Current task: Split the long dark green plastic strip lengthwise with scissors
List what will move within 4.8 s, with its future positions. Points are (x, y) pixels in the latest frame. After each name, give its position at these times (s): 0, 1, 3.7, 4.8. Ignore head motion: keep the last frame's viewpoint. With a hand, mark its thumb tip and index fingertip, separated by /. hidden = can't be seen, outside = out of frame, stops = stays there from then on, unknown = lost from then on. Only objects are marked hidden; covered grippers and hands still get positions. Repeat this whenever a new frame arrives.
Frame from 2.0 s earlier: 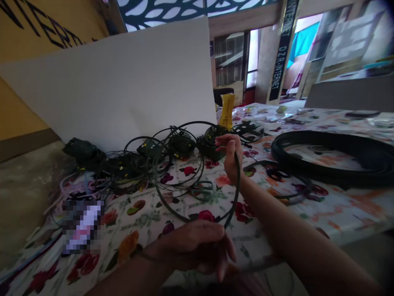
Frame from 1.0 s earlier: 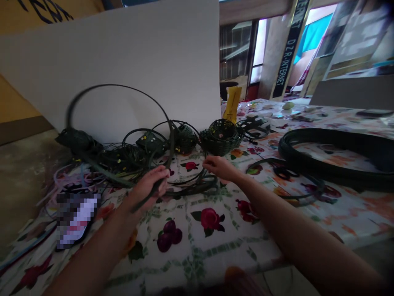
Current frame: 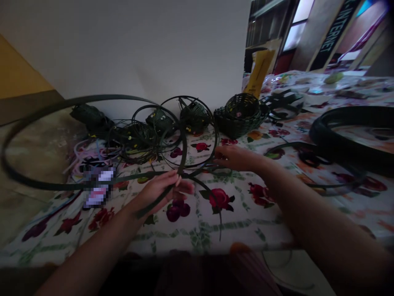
long dark green plastic strip: (80, 99) (142, 75) (92, 27) (144, 78)
green-handled scissors: (217, 169) (247, 155) (241, 151) (241, 151)
short curled dark green strip: (314, 149) (314, 149) (314, 149) (283, 141)
left hand: (179, 175)/(178, 183) (188, 139)/(190, 138) (176, 129)/(173, 135) (182, 162)/(179, 177)

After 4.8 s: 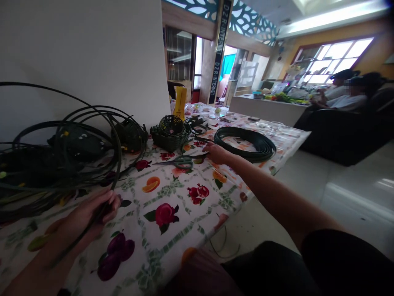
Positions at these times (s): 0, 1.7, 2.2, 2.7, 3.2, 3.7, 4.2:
long dark green plastic strip: (37, 86) (14, 80) outside outside outside outside outside
green-handled scissors: (179, 162) (179, 162) (179, 162) (177, 162) (189, 174) (183, 176) (183, 176)
short curled dark green strip: (203, 150) (206, 142) stops
left hand: (116, 189)/(114, 209) (107, 194)/(98, 207) (93, 195)/(88, 210) (91, 191)/(89, 209) (92, 195)/(91, 210) (95, 193)/(94, 213) (96, 194)/(95, 209)
right hand: (207, 152)/(203, 150) (219, 183)/(219, 171) (264, 175)/(254, 168) (179, 160)/(177, 159) (183, 157)/(179, 157) (181, 166)/(180, 168) (179, 164)/(181, 167)

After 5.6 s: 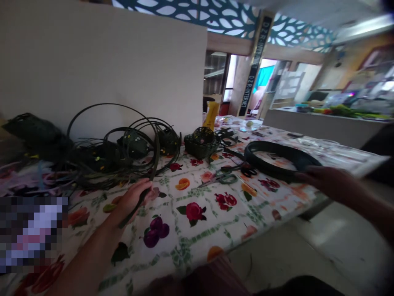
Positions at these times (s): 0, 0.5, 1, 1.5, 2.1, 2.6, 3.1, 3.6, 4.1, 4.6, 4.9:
long dark green plastic strip: (105, 104) (114, 99) (105, 96) (45, 95) (126, 96) (127, 96) (29, 34) (28, 65) (47, 80) (63, 81) (52, 65)
green-handled scissors: (219, 178) (222, 178) (197, 179) (168, 180) (176, 173) (178, 172) (169, 188) (167, 189) (163, 190) stops
left hand: (154, 182)/(151, 182) (154, 174)/(152, 179) (149, 164)/(149, 167) (135, 159)/(135, 163) (160, 165)/(159, 168) (158, 167)/(155, 173) (142, 160)/(141, 166) stops

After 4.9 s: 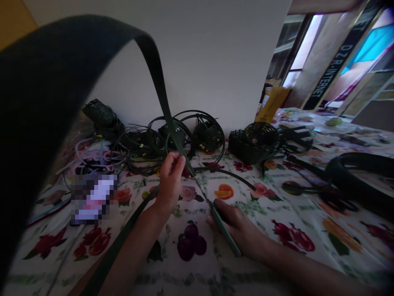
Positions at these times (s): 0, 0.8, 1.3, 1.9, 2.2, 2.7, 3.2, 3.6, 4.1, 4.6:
long dark green plastic strip: (105, 33) (91, 35) (85, 46) (93, 62) (99, 62) (97, 62) (115, 63) (100, 51) (106, 48) (107, 57)

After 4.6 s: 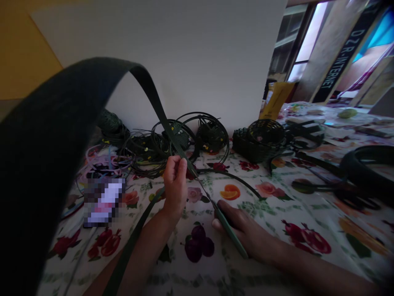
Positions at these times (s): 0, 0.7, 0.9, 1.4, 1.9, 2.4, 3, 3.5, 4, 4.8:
long dark green plastic strip: (111, 70) (121, 79) (114, 76) (111, 80) (118, 83) (119, 83) (118, 83) (130, 81) (116, 71) (110, 74)

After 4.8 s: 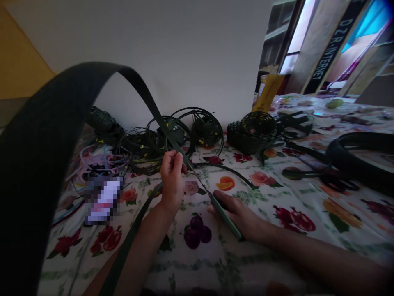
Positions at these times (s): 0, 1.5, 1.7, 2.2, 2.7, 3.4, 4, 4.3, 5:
long dark green plastic strip: (98, 71) (101, 71) (95, 76) (101, 100) (106, 98) (108, 104) (109, 105) (110, 106) (102, 112)
left hand: (181, 153)/(181, 158) (180, 153)/(178, 159) (176, 150)/(173, 157) (179, 151)/(175, 160) (180, 152)/(175, 161) (184, 155)/(181, 164) (183, 155)/(180, 163) (183, 154)/(180, 163) (176, 152)/(173, 161)
right hand: (208, 206)/(219, 210) (209, 206)/(222, 212) (209, 207)/(222, 213) (211, 205)/(223, 212) (212, 207)/(224, 214) stops

